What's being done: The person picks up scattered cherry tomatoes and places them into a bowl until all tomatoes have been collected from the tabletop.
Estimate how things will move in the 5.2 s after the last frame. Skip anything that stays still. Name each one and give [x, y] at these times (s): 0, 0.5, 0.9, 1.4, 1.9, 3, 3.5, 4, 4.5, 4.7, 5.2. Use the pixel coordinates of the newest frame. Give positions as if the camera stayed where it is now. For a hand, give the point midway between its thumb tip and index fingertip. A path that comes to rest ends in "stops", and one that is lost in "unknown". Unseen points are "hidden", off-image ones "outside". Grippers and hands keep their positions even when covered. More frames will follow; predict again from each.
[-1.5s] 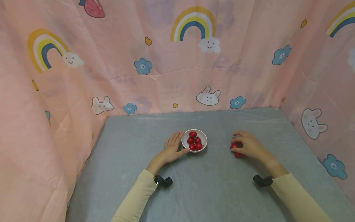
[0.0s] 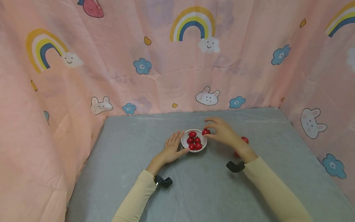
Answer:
red cherry tomato: [206, 133] [199, 134] [200, 135] [200, 137] [199, 139] stops
red cherry tomato: [238, 141] [238, 141] [238, 141] [238, 141] [238, 141] hidden hidden [237, 141] [235, 141] [230, 140] [213, 133]
right hand: [209, 133] [203, 134] [202, 135] [205, 135] [203, 138] [212, 135] [232, 135] [242, 141] [239, 142] [234, 140] [218, 134]

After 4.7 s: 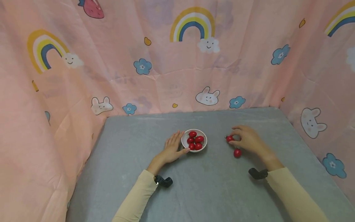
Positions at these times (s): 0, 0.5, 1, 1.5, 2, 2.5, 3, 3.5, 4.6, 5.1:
red cherry tomato: [230, 139] [213, 133] [204, 135] [200, 137] [201, 140] [201, 141] stops
right hand: [234, 140] [218, 134] [208, 136] [204, 137] [206, 138] [207, 138] [206, 140] [217, 135] [248, 140] [246, 139]

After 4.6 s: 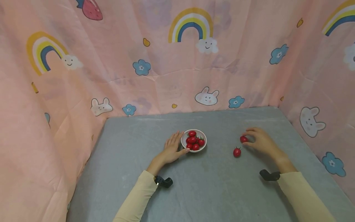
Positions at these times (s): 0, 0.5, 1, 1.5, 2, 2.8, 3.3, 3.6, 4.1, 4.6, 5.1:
red cherry tomato: [243, 139] [242, 139] [219, 135] [204, 135] [200, 134] stops
right hand: [248, 139] [246, 138] [223, 135] [208, 136] [203, 135] [203, 136] [203, 136] [204, 135] [204, 135] [216, 133] [233, 142]

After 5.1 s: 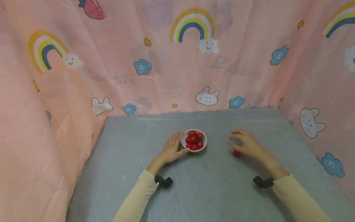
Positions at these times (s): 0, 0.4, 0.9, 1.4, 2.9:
red cherry tomato: [237, 153] [237, 152] [238, 153] [239, 154] [188, 137]
right hand: [234, 143] [239, 150] [240, 154] [241, 155] [190, 137]

